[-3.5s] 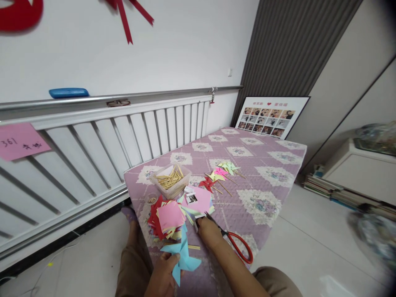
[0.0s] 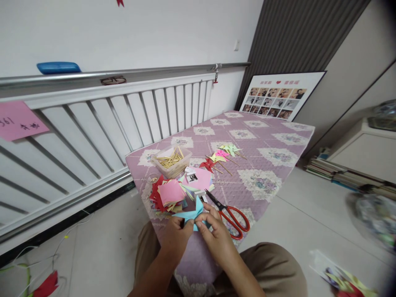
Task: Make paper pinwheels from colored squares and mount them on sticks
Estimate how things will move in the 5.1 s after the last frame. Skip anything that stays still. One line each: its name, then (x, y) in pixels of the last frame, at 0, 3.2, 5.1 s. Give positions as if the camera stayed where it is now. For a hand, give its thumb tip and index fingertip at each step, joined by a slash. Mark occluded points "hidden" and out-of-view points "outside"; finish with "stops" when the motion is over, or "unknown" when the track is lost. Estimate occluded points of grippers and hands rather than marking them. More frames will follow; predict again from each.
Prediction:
light blue paper pinwheel: (194, 214) (179, 231) hidden
thin wooden stick: hidden (190, 219) (216, 233)
left hand: (194, 221)/(195, 225) (178, 228)/(178, 236) unknown
right hand: (198, 221)/(195, 226) (198, 220)/(196, 224) (211, 211)/(206, 209)

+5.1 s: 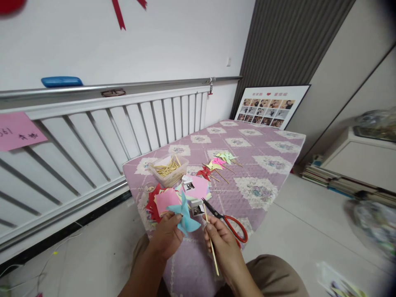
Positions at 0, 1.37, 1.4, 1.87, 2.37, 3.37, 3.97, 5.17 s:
light blue paper pinwheel: hidden (184, 232) (184, 232) (183, 231) (182, 229) (193, 218) (192, 218) (221, 176)
thin wooden stick: (212, 243) (192, 237) (192, 237) (193, 238) (193, 239) (206, 258) (204, 254) (231, 189)
right hand: (205, 220)/(201, 219) (191, 239)/(195, 249) (191, 239)/(195, 249) (192, 240)/(193, 250) (194, 243)/(195, 253) (196, 232)/(197, 241) (195, 230)/(195, 239) (236, 196)/(232, 197)

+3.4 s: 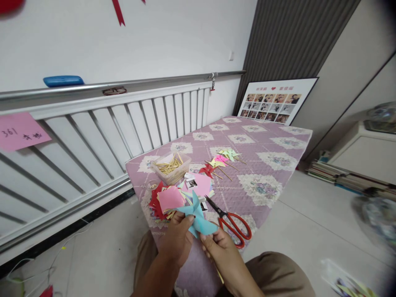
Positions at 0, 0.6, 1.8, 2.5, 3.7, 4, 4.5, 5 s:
light blue paper pinwheel: (196, 215) (196, 215) (225, 173) (215, 168) (211, 171) stops
thin wooden stick: (210, 255) (208, 251) (234, 186) (225, 178) (222, 181) stops
left hand: (196, 215)/(193, 217) (195, 214)/(194, 212) (194, 240)/(198, 243) (194, 239)/(198, 241) (193, 238)/(197, 241) (194, 237)/(196, 240) (168, 208)/(171, 205) (165, 208)/(167, 209)
right hand: (200, 229)/(201, 238) (198, 227)/(199, 236) (240, 194)/(236, 195) (230, 184)/(228, 185) unknown

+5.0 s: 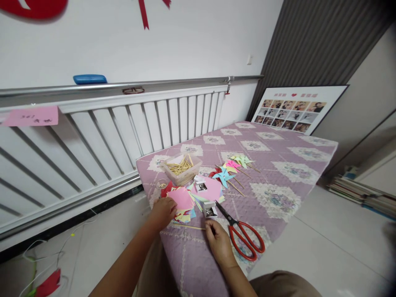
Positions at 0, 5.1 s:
pink paper square: (181, 199) (210, 241)
red-handled scissors: (239, 229) (232, 245)
left hand: (175, 209)/(176, 211) (198, 229)/(202, 226)
right hand: (207, 225)/(204, 225) (220, 241)/(224, 232)

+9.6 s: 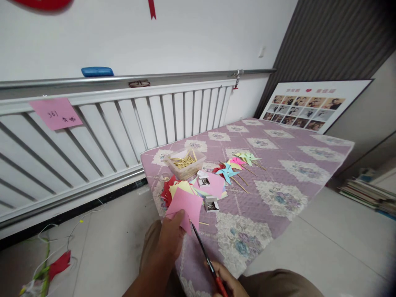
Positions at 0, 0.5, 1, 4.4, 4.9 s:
pink paper square: (185, 209) (205, 245) (209, 242) (192, 217) (196, 241)
red-handled scissors: hidden (244, 251) (236, 247) hidden (241, 255)
left hand: (185, 209)/(184, 207) (203, 243)/(207, 239) (198, 232)/(205, 229) (190, 217)/(190, 212) (190, 239)/(195, 235)

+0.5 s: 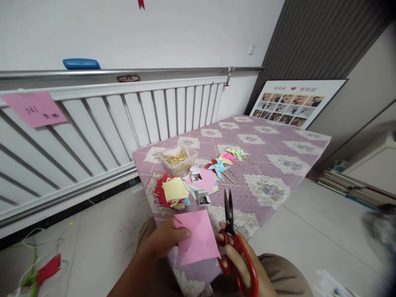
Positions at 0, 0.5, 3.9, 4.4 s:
pink paper square: (196, 236) (200, 233) (184, 211) (188, 233)
red-handled scissors: (233, 239) (225, 236) hidden (230, 244)
left hand: (194, 234)/(198, 230) (189, 225)/(196, 222) (183, 211)/(182, 206) (182, 232)/(188, 228)
right hand: (225, 241)/(221, 224) (210, 234)/(208, 226) unknown

